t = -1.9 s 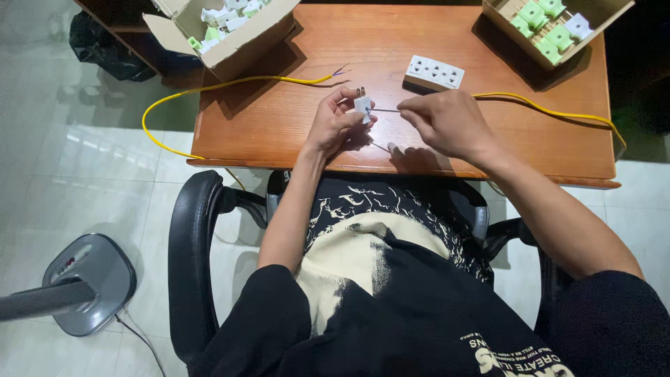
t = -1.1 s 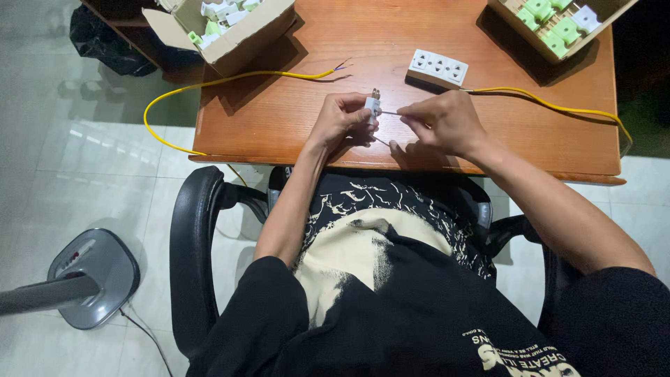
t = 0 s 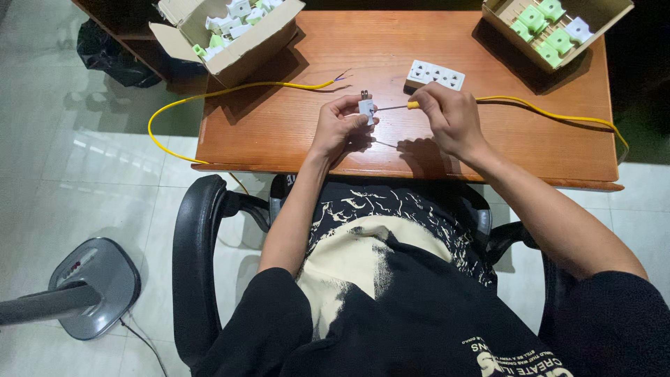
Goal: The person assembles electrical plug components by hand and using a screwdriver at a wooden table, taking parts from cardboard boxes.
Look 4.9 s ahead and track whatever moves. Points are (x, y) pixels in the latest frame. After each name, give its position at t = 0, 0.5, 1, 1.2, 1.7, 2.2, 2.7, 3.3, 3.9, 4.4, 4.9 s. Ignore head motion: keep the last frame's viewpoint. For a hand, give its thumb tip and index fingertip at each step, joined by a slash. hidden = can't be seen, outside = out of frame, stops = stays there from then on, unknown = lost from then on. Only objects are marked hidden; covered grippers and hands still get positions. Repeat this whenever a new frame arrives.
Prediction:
yellow and red screwdriver: (411, 105) (410, 102) (412, 100) (412, 102) (412, 100) (411, 101) (407, 103) (405, 102) (413, 89) (405, 81) (404, 93)
white plug body: (365, 109) (367, 110) (365, 109) (366, 109) (367, 109) (367, 108) (366, 107) (367, 106) (375, 84) (372, 73) (381, 76)
white plug cover: (370, 110) (372, 110) (371, 110) (371, 110) (372, 110) (371, 109) (370, 107) (371, 107) (378, 85) (377, 73) (385, 77)
metal plug pin: (362, 95) (366, 97) (364, 95) (364, 97) (364, 95) (363, 95) (362, 94) (362, 93) (375, 72) hidden hidden
metal plug pin: (366, 94) (370, 96) (367, 94) (368, 96) (368, 94) (368, 94) (368, 93) (368, 92) (380, 73) hidden hidden
left hand: (373, 118)/(369, 97) (374, 120)/(369, 102) (373, 119)/(367, 100) (374, 122)/(368, 100) (376, 121)/(368, 100) (377, 120)/(372, 94) (374, 117)/(371, 94) (371, 114)/(372, 93) (377, 89)/(382, 91) (377, 80)/(377, 72) (383, 89)/(379, 80)
right hand: (417, 90)/(410, 98) (423, 104)/(411, 104) (422, 100)/(406, 84) (417, 89)/(411, 86) (412, 95)/(408, 85) (419, 112)/(401, 80) (423, 111)/(397, 87) (425, 115)/(395, 83) (396, 92)/(396, 80) (408, 89)/(409, 83) (406, 108)/(412, 101)

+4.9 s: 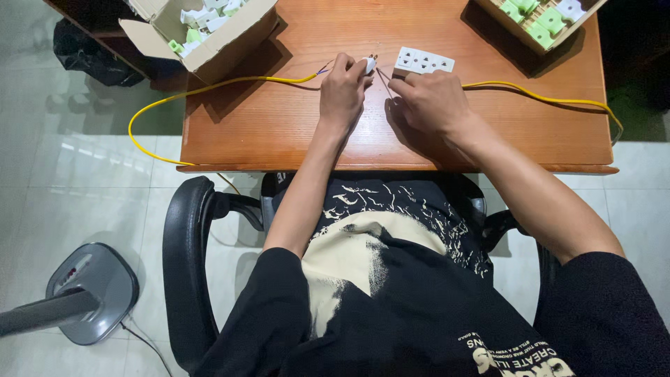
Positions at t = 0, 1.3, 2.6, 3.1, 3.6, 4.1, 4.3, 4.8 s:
white plug body: (367, 65) (367, 89) (360, 125) stops
white plug cover: (372, 66) (371, 87) (372, 103) stops
metal plug pin: hidden hidden (373, 123) (372, 123) (372, 123) (372, 120) (383, 118) (376, 110)
metal plug pin: hidden hidden (373, 129) (372, 129) (372, 128) (372, 126) (383, 123) (389, 124)
left hand: (370, 78)/(365, 69) (364, 90)/(366, 78) (363, 136)/(362, 120) (364, 140)/(362, 119) (364, 139)/(362, 119) (364, 138)/(361, 119) (360, 131)/(357, 107) (381, 116)/(379, 101)
right hand: (395, 97)/(401, 90) (391, 114)/(394, 99) (379, 113)/(390, 100) (383, 121)/(385, 121) (379, 126)/(382, 125) (381, 122)/(381, 117) (394, 119)/(397, 118) (385, 115)/(380, 112)

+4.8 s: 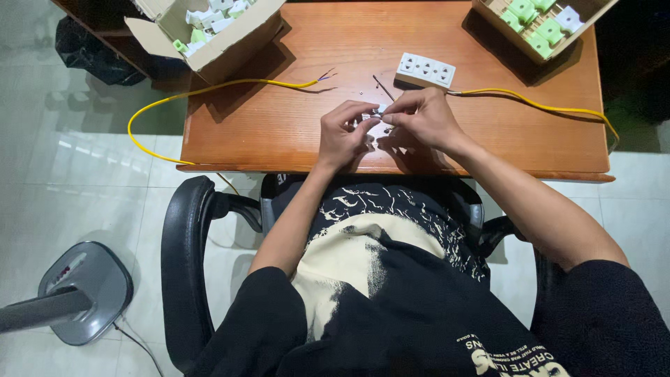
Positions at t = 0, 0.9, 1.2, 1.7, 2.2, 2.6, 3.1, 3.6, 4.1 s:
yellow and red screwdriver: (392, 97) (409, 77) (406, 92) (406, 94) (409, 91) (404, 91) (407, 94) (409, 94) (407, 120)
metal plug pin: (378, 114) (364, 101) (360, 98) (358, 99) (363, 103) (358, 102) (360, 103) (361, 103) (366, 106)
left hand: (382, 120)/(381, 106) (367, 107)/(365, 103) (363, 104)/(361, 101) (363, 104)/(361, 102) (368, 107)/(366, 109) (364, 106)/(362, 109) (365, 106)/(363, 110) (367, 107)/(365, 110) (372, 110)/(369, 110)
right hand: (386, 120)/(382, 116) (432, 73)/(437, 85) (432, 83)/(439, 97) (433, 85)/(439, 100) (433, 76)/(440, 91) (415, 86)/(422, 90) (413, 81)/(407, 95) (416, 76)/(408, 89) (399, 91)/(400, 87)

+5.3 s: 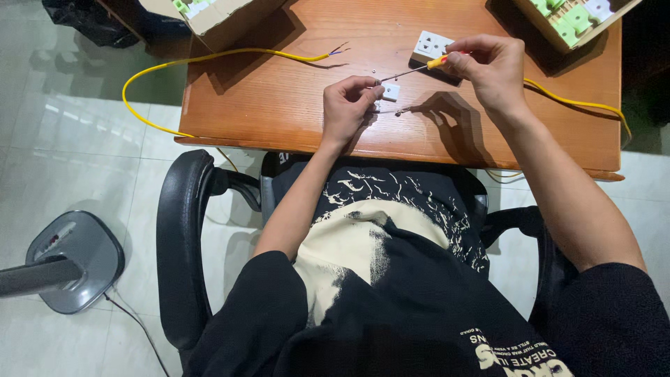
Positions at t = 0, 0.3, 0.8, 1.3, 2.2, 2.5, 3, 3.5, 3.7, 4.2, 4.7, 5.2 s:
yellow and red screwdriver: (432, 64) (427, 68) (429, 70) (429, 74) (425, 75) (425, 74) (426, 74) (427, 74) (428, 75) (428, 73) (429, 74) (454, 54)
metal plug pin: (378, 83) (376, 82) (376, 83) (378, 82) (375, 84) (375, 84) (374, 86) (376, 86) (376, 87) (376, 88) (377, 87) (368, 68)
left hand: (382, 89)/(378, 84) (381, 89)/(376, 84) (382, 89)/(378, 83) (382, 89)/(380, 82) (381, 88)/(375, 84) (380, 89)/(377, 83) (381, 90)/(377, 83) (381, 93)/(377, 84) (381, 93)/(376, 84) (383, 94)/(376, 85) (384, 94)/(377, 85) (367, 71)/(361, 78)
right hand: (445, 55)/(448, 51) (441, 53)/(443, 55) (442, 57)/(430, 59) (434, 63)/(426, 68) (432, 61)/(424, 66) (429, 75)/(425, 60) (434, 71)/(426, 52) (433, 65)/(424, 53) (433, 68)/(425, 51) (433, 72)/(425, 52) (430, 73)/(425, 52) (461, 42)/(452, 41)

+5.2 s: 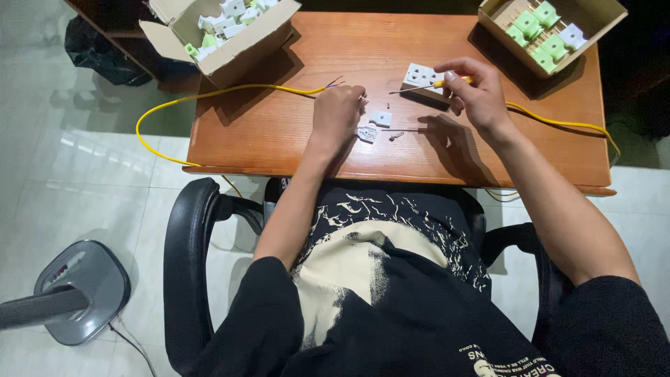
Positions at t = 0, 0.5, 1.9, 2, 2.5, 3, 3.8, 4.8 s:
yellow and red screwdriver: (439, 84) (443, 80) (423, 100) (421, 100) (421, 101) (424, 103) (421, 99) (423, 104)
metal plug pin: (396, 136) (396, 136) (381, 116) (375, 116) stops
left hand: (361, 101)/(356, 107) (380, 109)/(377, 101) (380, 120)/(380, 111) (377, 118)/(375, 111) (375, 119)/(373, 113) (385, 127)/(381, 115) stops
right hand: (444, 73)/(436, 72) (448, 69)/(440, 69) (425, 88)/(417, 94) (425, 88)/(416, 96) (424, 88)/(418, 97) (428, 81)/(421, 96) (431, 112)/(417, 80) (428, 107)/(418, 86)

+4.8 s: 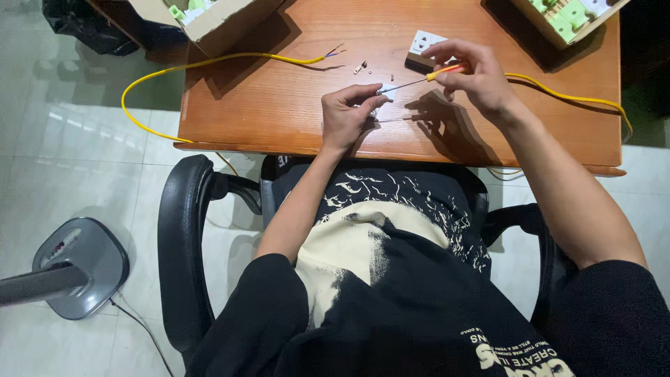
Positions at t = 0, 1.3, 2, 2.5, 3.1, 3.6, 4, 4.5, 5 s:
yellow and red screwdriver: (431, 76) (419, 80) stops
metal plug pin: (379, 93) (393, 101) (399, 97) (398, 95) (387, 111) (386, 114) (388, 116) (387, 119) (390, 122)
yellow electrical cable: (225, 57) (225, 57) (225, 57) (223, 71) (236, 85) (238, 85) (240, 84) (244, 83) (247, 82)
left hand: (386, 98)/(381, 87) (396, 110)/(389, 95) (356, 76)/(345, 61) (351, 82)/(353, 77) (378, 119)/(383, 109) (381, 119)/(384, 111) (384, 123)/(388, 113) (389, 123)/(385, 116) (385, 127)/(383, 120)
right hand: (436, 80)/(426, 57) (399, 103)/(399, 104) (400, 96)/(403, 98) (402, 91)/(406, 94) (394, 104)/(397, 111) (395, 106)/(398, 112) (393, 108)/(397, 114) (392, 113)/(392, 114) (416, 112)/(423, 92)

